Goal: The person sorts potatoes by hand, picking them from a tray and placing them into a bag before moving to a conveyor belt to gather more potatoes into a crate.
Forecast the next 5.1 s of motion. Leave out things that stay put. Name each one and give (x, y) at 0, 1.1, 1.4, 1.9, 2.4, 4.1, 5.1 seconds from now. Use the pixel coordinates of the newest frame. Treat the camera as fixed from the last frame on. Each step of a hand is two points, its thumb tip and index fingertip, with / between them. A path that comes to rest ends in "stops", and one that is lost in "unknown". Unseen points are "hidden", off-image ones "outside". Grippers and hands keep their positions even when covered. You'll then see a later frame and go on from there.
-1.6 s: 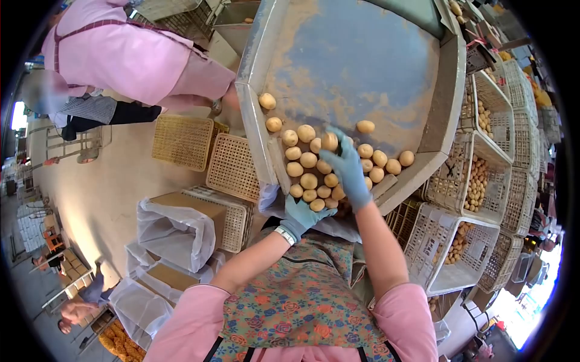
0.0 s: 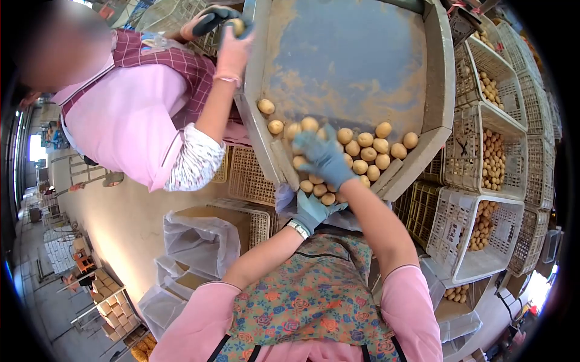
left hand: (310, 183)/(324, 174) (302, 182)/(322, 175) (304, 179)/(326, 173) (305, 182)/(324, 175) (303, 184)/(323, 176) (324, 191)/(332, 176) (304, 181)/(327, 175)
right hand: (306, 158)/(300, 140) (328, 175)/(349, 156) (327, 175)/(318, 159) (370, 167)/(379, 141) (389, 189)/(462, 131) (363, 190)/(366, 188) (329, 208)/(332, 191)

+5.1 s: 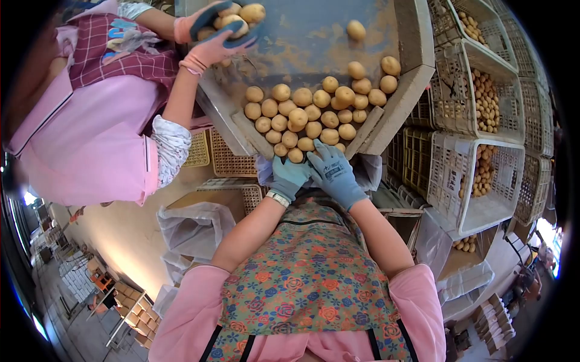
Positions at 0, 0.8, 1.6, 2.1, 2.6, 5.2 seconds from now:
round yellow potato: (347, 132) (347, 132) (353, 147) (376, 173) (301, 156) hidden
bunch of potatoes: (294, 145) (301, 145) (301, 144) (304, 147) (294, 132) (302, 141)
left hand: (279, 147)/(302, 137) (283, 143)/(306, 132) (291, 135)/(310, 128) (332, 155)/(316, 132) (312, 164)/(309, 147) (280, 136)/(303, 127)
right hand: (311, 171)/(310, 153) (350, 120)/(353, 104) (355, 157)/(351, 125) (392, 162)/(380, 155) (303, 153)/(303, 145) (440, 72)/(446, 65)

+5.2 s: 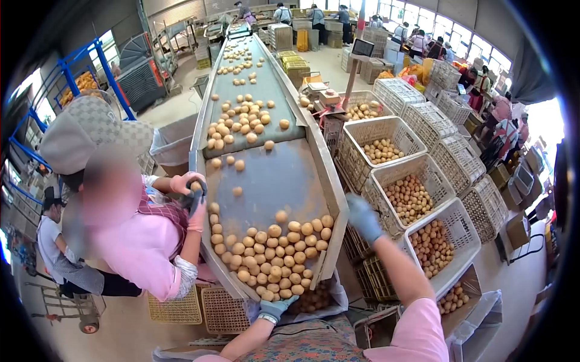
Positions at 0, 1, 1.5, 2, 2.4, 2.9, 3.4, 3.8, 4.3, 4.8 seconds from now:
left hand: (263, 286)/(278, 278) (265, 284)/(282, 275) (265, 284)/(282, 276) (265, 286)/(280, 279) (264, 287)/(280, 280) (266, 283)/(281, 277) (269, 289)/(276, 281) (262, 290)/(276, 282) (264, 291)/(277, 284) (264, 295)/(271, 291)
right hand: (345, 210)/(347, 203) (317, 259)/(319, 248) stops

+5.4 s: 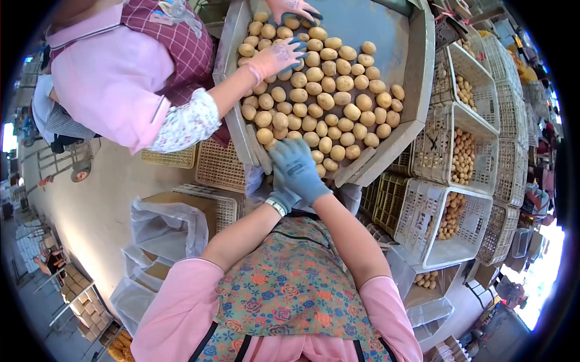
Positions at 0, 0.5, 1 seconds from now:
bunch of potatoes: (304, 158) (292, 169) (284, 165)
left hand: (281, 161)/(301, 157) (295, 170)/(300, 157) (293, 174)/(295, 160)
right hand: (280, 165)/(280, 155) (307, 155)/(310, 139) (295, 164)/(292, 149)

